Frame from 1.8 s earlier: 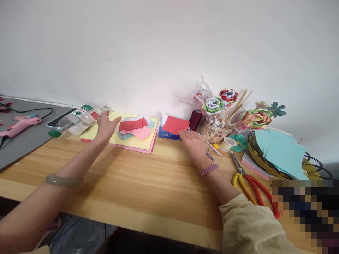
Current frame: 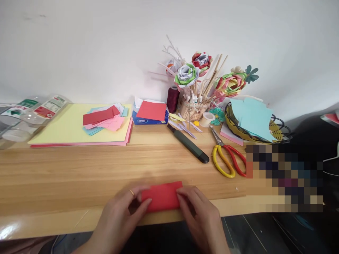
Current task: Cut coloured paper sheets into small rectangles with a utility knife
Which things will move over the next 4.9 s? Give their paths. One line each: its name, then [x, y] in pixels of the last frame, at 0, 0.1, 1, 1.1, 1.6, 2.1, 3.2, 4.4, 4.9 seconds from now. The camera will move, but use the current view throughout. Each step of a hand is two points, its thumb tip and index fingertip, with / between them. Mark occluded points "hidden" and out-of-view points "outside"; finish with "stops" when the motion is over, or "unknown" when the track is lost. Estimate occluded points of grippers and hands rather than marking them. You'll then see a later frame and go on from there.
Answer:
red paper piece: [162, 197] [163, 197] [163, 197] [163, 197] [162, 196] [163, 197] [164, 195] [164, 199] [151, 186]
left hand: [147, 198]/[149, 188] [148, 201]/[153, 200] [144, 199]/[151, 194] [144, 201]/[152, 194] [146, 196]/[152, 194] [146, 196]/[152, 193] [150, 206]/[166, 198] [129, 228]/[152, 212] [129, 229]/[147, 209]
right hand: [183, 196]/[177, 192] [183, 197]/[175, 194] [183, 198]/[177, 186] [183, 199]/[177, 186] [185, 199]/[177, 186] [184, 197]/[176, 187] [145, 241]/[162, 197] [174, 236]/[176, 207] [195, 214]/[194, 190]

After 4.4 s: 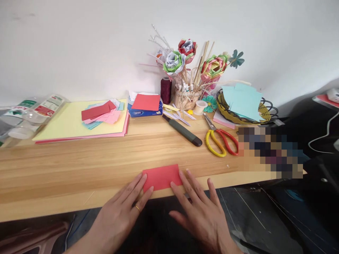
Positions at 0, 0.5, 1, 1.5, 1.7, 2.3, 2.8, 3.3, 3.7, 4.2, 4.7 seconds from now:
dark green utility knife: [183, 131] [183, 131] [175, 125] [174, 166] [169, 183] [169, 183] [168, 184] [169, 181] [168, 175] [166, 166] [163, 154]
red paper piece: [162, 177] [149, 166] [142, 155] [143, 154] stops
left hand: [132, 201]/[152, 189] [133, 204]/[146, 186] [142, 159]/[147, 144] [142, 157]/[151, 146] [142, 157]/[150, 145] [142, 157]/[150, 145] [142, 157]/[150, 145] [142, 157]/[150, 145] [143, 157]/[150, 144] [143, 157]/[149, 142] [143, 157]/[145, 140]
right hand: [172, 205]/[173, 184] [189, 186]/[188, 167] [179, 135]/[180, 124] [190, 179]/[175, 164] [192, 198]/[170, 183] [189, 197]/[172, 179] [185, 199]/[171, 181] [182, 193]/[169, 176] [181, 187]/[168, 170] [177, 177]/[166, 161] [174, 167]/[163, 152]

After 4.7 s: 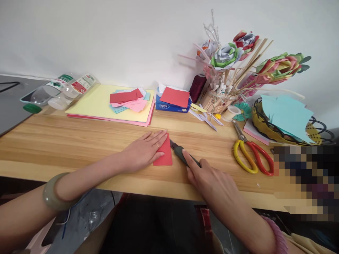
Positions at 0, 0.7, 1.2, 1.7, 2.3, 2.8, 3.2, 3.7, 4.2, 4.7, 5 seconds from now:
dark green utility knife: [183, 155] [195, 129] [200, 124] [205, 128] [211, 133] stops
red paper piece: [163, 150] [163, 150] [165, 145] [125, 106] stops
red paper piece: [175, 97] [175, 97] [175, 97] [174, 96] [177, 142] [180, 170] stops
left hand: [164, 152]/[167, 135] [161, 145]/[167, 134] [157, 135]/[152, 136] unknown
right hand: [194, 171]/[184, 152] [201, 141]/[197, 127] [203, 128]/[203, 114] [187, 109]/[185, 99] [193, 149]/[183, 145] [197, 179]/[197, 165] [195, 172]/[196, 169] [199, 172]/[192, 168] stops

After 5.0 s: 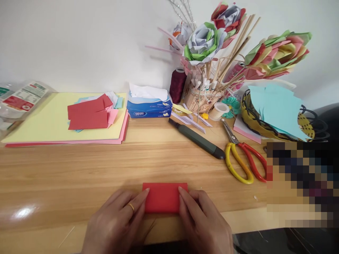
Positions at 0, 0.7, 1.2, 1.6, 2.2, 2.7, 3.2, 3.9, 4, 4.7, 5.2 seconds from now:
dark green utility knife: [198, 139] [198, 139] [198, 139] [198, 139] [198, 139] [192, 137] [183, 209] [178, 233] stops
red paper piece: [164, 198] [167, 198] [165, 196] [164, 200] [163, 197] [144, 182] [147, 173] [147, 169] stops
left hand: [142, 201]/[147, 190] [155, 206]/[171, 198] [157, 220]/[167, 200] [119, 227]/[146, 213] [117, 220]/[146, 210] [139, 204]/[137, 205] [147, 172]/[157, 153] [147, 168]/[156, 151] [147, 170]/[157, 153] [148, 171]/[158, 156] unknown
right hand: [185, 198]/[179, 188] [187, 206]/[180, 192] outside/[166, 207] [169, 240]/[172, 209] [180, 242]/[185, 213] [192, 146]/[196, 134] [203, 232]/[187, 201] outside/[183, 228] outside/[183, 227] outside/[183, 226] outside/[185, 225]

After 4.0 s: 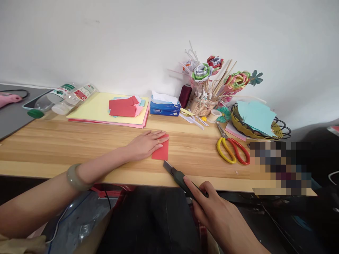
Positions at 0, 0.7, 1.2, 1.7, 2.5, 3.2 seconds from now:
dark green utility knife: [183, 181] [182, 182] [183, 181] [183, 175] [181, 158] [180, 150]
right hand: [199, 198]/[186, 178] [195, 198]/[186, 178] [198, 195]/[187, 177] [194, 186]/[185, 169] [189, 170]/[183, 154] [187, 161]/[181, 145]

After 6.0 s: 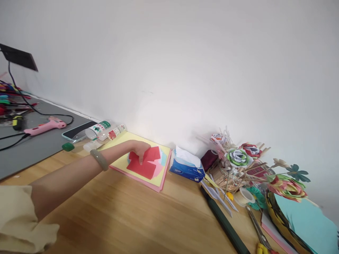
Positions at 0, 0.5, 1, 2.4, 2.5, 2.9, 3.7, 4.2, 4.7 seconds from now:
red paper piece: [141, 167] [150, 211] outside stops
bunch of pink, red and white paper rectangles: [150, 157] [165, 200] [181, 244] [193, 222] [193, 221] [192, 221] [192, 221] [194, 217] [188, 214]
bunch of light blue paper rectangles: [130, 160] [130, 160] [130, 160] [149, 163] [154, 166] [149, 166] [198, 199] [194, 203] [190, 194]
left hand: [144, 165]/[148, 157] [146, 196]/[155, 189] [170, 224]/[177, 219] [148, 162]/[149, 157] [149, 171]/[150, 163] [147, 164]/[147, 159] [188, 193]/[189, 191] [174, 204]/[188, 197] [165, 205]/[181, 186]

